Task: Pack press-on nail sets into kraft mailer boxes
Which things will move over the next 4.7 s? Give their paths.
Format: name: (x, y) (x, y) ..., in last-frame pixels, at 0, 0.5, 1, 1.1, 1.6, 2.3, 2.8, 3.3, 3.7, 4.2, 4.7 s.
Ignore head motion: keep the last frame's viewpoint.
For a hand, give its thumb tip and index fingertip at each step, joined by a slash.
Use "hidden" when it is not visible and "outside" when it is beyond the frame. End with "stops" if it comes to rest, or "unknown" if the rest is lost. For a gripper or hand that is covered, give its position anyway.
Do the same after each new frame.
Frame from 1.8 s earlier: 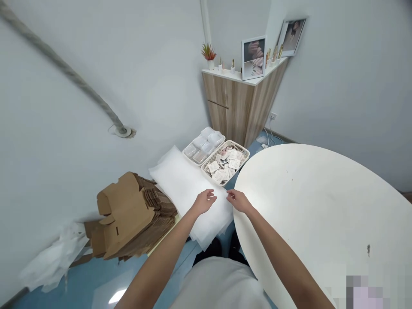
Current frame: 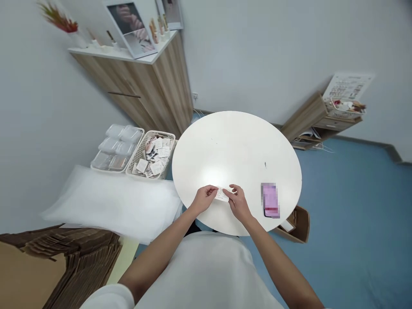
press-on nail card: (222, 195) (245, 205) (237, 199) (237, 200) (238, 202) (226, 194) (196, 176) (185, 164) stops
left hand: (217, 192)/(219, 191) (236, 208)/(239, 195) (230, 201)/(230, 199) (229, 201)/(229, 199) (230, 203)/(230, 195) (221, 204)/(221, 184) (191, 185)/(192, 169) (180, 170)/(183, 158) (179, 170)/(180, 159) stops
right hand: (232, 198)/(223, 191) (256, 208)/(250, 207) (244, 206)/(247, 193) (244, 207)/(247, 192) (243, 215)/(247, 194) (234, 205)/(234, 186) (204, 186)/(205, 170) (191, 171)/(191, 160) stops

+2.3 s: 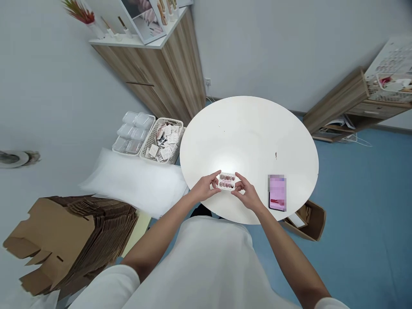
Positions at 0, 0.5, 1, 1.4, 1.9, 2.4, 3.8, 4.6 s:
press-on nail card: (227, 181) (199, 163) (191, 151) stops
left hand: (220, 190)/(222, 171) (193, 170)/(195, 155) (186, 156)/(189, 145) (185, 156)/(187, 146) (185, 157)/(186, 147) (185, 157)/(186, 147) (142, 170)/(141, 166) (96, 149)/(111, 149)
right hand: (233, 192)/(236, 174) (206, 172)/(208, 156) (196, 158)/(197, 147) (196, 157)/(197, 147) (195, 157)/(198, 148) (194, 157)/(198, 148) (160, 166)/(160, 164) (123, 151)/(121, 141)

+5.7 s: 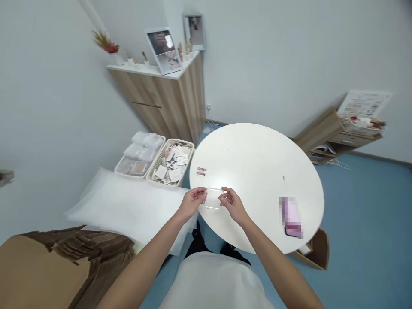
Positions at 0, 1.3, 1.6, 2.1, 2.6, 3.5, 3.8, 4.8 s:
clear plastic hinged case: (213, 197) (262, 219) (270, 219) (274, 220) (278, 220) (281, 223) (280, 223) (271, 216)
left hand: (207, 196)/(207, 190) (257, 217)/(249, 203) (264, 234)/(258, 202) (274, 237)/(271, 205) (283, 240)/(275, 206) (289, 245)/(280, 212) (287, 244)/(279, 211) (268, 220)/(263, 213)
right hand: (222, 199)/(221, 190) (267, 241)/(270, 224) (273, 237)/(276, 225) (280, 237)/(280, 223) (286, 239)/(284, 223) (288, 241)/(290, 225) (287, 241)/(289, 225) (286, 212)/(278, 207)

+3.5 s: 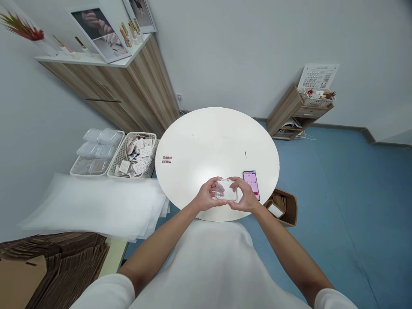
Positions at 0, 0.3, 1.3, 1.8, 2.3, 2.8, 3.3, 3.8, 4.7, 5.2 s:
clear plastic hinged case: (225, 190) (225, 190) (221, 186) (220, 186) (215, 185) (215, 179) stops
left hand: (226, 204)/(224, 180) (225, 204)/(223, 180) (215, 189)/(215, 185) (213, 191)/(213, 185) (209, 190)/(208, 184) (210, 183)/(208, 178) (210, 187)/(209, 182) (208, 192)/(207, 185) (169, 193)/(169, 187) (159, 165)/(161, 157)
right hand: (230, 203)/(231, 189) (229, 202)/(230, 189) (230, 180)/(226, 177) (228, 171)/(224, 171) (221, 192)/(223, 182) (217, 185)/(221, 177) unknown

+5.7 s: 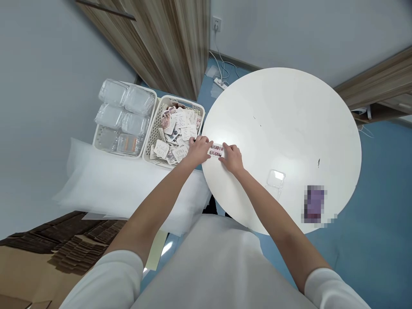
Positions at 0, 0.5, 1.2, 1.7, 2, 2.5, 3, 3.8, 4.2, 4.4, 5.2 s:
press-on nail card: (216, 150) (219, 153) (273, 201) (273, 195) (272, 193) (271, 193) (270, 192) (286, 214) (292, 224) stops
clear plastic hinged case: (274, 185) (274, 185) (274, 185) (274, 185) (274, 185) (274, 185) (274, 185) (287, 208) (294, 218) (296, 218) (293, 222)
left hand: (211, 156)/(214, 145) (212, 159)/(217, 146) (262, 206)/(271, 193) (266, 203)/(271, 190) (264, 201)/(269, 187) (263, 200)/(269, 186) (260, 199)/(260, 184) (283, 214)/(275, 206) (289, 224)/(281, 214) (289, 225)/(281, 216) (284, 218)/(281, 211)
right hand: (220, 158)/(223, 144) (224, 161)/(226, 147) (276, 211)/(283, 196) (276, 204)/(280, 191) (274, 202)/(278, 189) (273, 202)/(277, 188) (282, 204)/(282, 190) (297, 224)/(293, 207) (318, 218)/(302, 207) (318, 219)/(308, 203) (321, 236)/(308, 216)

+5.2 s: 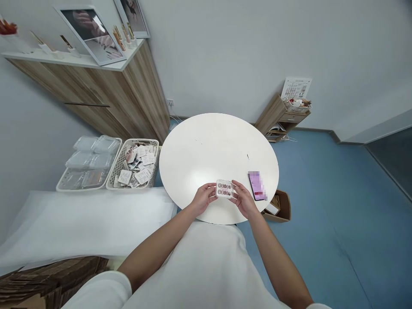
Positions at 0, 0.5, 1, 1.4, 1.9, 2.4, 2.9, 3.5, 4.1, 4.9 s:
press-on nail card: (224, 189) (224, 191) (219, 186) (220, 185) (196, 181) (173, 170) stops
clear plastic hinged case: (224, 189) (224, 191) (219, 186) (220, 185) (196, 181) (173, 170) stops
left hand: (215, 186)/(217, 186) (219, 196)/(216, 194) (215, 192)/(213, 190) (216, 196)/(208, 183) (192, 190)/(190, 175) (169, 178)/(169, 168) (170, 179)/(166, 169) (142, 228)/(133, 221) (122, 235)/(127, 233) (137, 234)/(135, 225)
right hand: (237, 187)/(232, 181) (231, 194)/(231, 188) (227, 198)/(230, 179) (226, 196)/(225, 184) (202, 190)/(200, 178) (180, 176)/(176, 168) (179, 176)/(178, 166) (166, 208)/(156, 208) (141, 220)/(140, 207) (126, 206)/(120, 201)

